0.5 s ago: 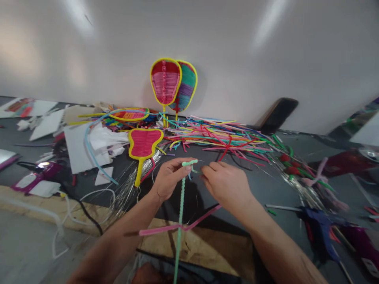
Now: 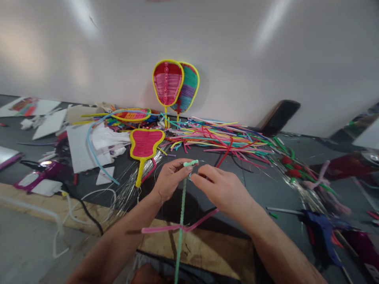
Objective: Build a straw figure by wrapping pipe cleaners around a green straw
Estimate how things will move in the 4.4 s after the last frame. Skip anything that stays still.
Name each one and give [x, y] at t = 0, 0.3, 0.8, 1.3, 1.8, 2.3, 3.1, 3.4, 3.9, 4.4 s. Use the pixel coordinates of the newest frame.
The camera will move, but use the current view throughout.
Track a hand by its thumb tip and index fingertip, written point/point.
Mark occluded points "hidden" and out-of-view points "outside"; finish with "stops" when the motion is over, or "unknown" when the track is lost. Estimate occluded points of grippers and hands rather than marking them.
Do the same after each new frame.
green straw figure with pink pipe cleaner arms: [182, 211] [182, 212] [184, 215] [184, 216] [182, 214] [183, 212] [185, 211] [185, 214] [185, 219] [183, 216]
left hand: [193, 168]/[195, 163] [192, 167]/[194, 163] [197, 174]/[201, 170] [197, 178]/[203, 172] [195, 172]/[200, 168] [193, 168]/[196, 162] [193, 166]/[194, 162] [195, 172]/[198, 166] [200, 182]/[204, 176] [195, 176]/[200, 171]
right hand: [201, 180]/[194, 180] [210, 176]/[205, 178] [219, 151]/[217, 156] [204, 159]/[207, 165] [202, 166]/[201, 171] [201, 179]/[205, 176] [214, 168]/[209, 167] [222, 150]/[217, 155] [208, 155]/[210, 165] [199, 174]/[203, 181]

